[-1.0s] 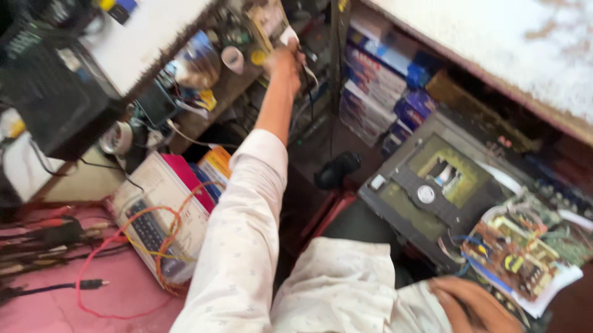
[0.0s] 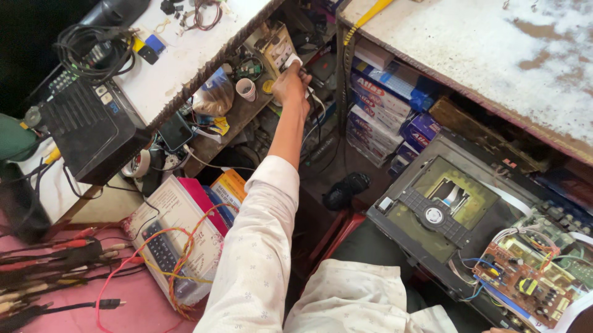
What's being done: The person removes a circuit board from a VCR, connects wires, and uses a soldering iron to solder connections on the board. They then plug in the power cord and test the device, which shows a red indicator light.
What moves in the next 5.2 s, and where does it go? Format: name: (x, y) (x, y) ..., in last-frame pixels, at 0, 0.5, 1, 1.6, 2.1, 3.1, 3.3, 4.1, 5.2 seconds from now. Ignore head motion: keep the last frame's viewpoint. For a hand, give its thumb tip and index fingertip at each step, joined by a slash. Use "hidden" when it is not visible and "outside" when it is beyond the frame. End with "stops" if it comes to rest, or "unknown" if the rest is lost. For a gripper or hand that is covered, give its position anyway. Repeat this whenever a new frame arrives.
open black DVD player with red front panel: (484, 236) (484, 236) (484, 236) (484, 236) (500, 248) (496, 246) (499, 246) (510, 250) (507, 245)
left hand: (296, 60)/(300, 66) (293, 58)/(298, 65) (289, 55)/(296, 61) (297, 94)/(301, 106) (389, 219)/(393, 221) (390, 208)/(383, 212) (392, 208)/(384, 212) (401, 200)/(394, 206) (405, 194)/(396, 200)

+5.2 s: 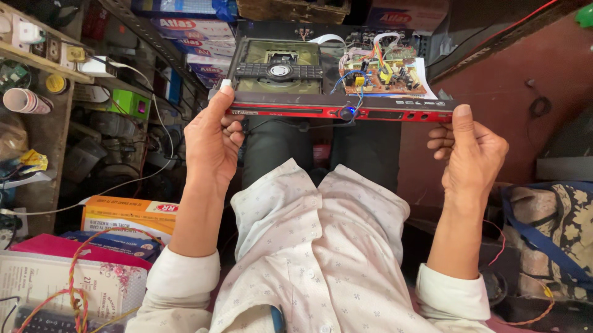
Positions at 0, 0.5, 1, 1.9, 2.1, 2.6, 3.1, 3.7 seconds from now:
left hand: (224, 88)/(227, 101) (220, 95)/(211, 104) (223, 108)/(211, 105) (221, 119)/(214, 113) (221, 117)/(215, 115) (217, 109)/(213, 117) stops
right hand: (464, 106)/(443, 121) (463, 105)/(444, 120) (466, 107)/(453, 117) (465, 115)/(459, 127) (463, 120)/(457, 132) (440, 129)/(447, 127) (348, 131)/(355, 104) (340, 124)/(341, 105)

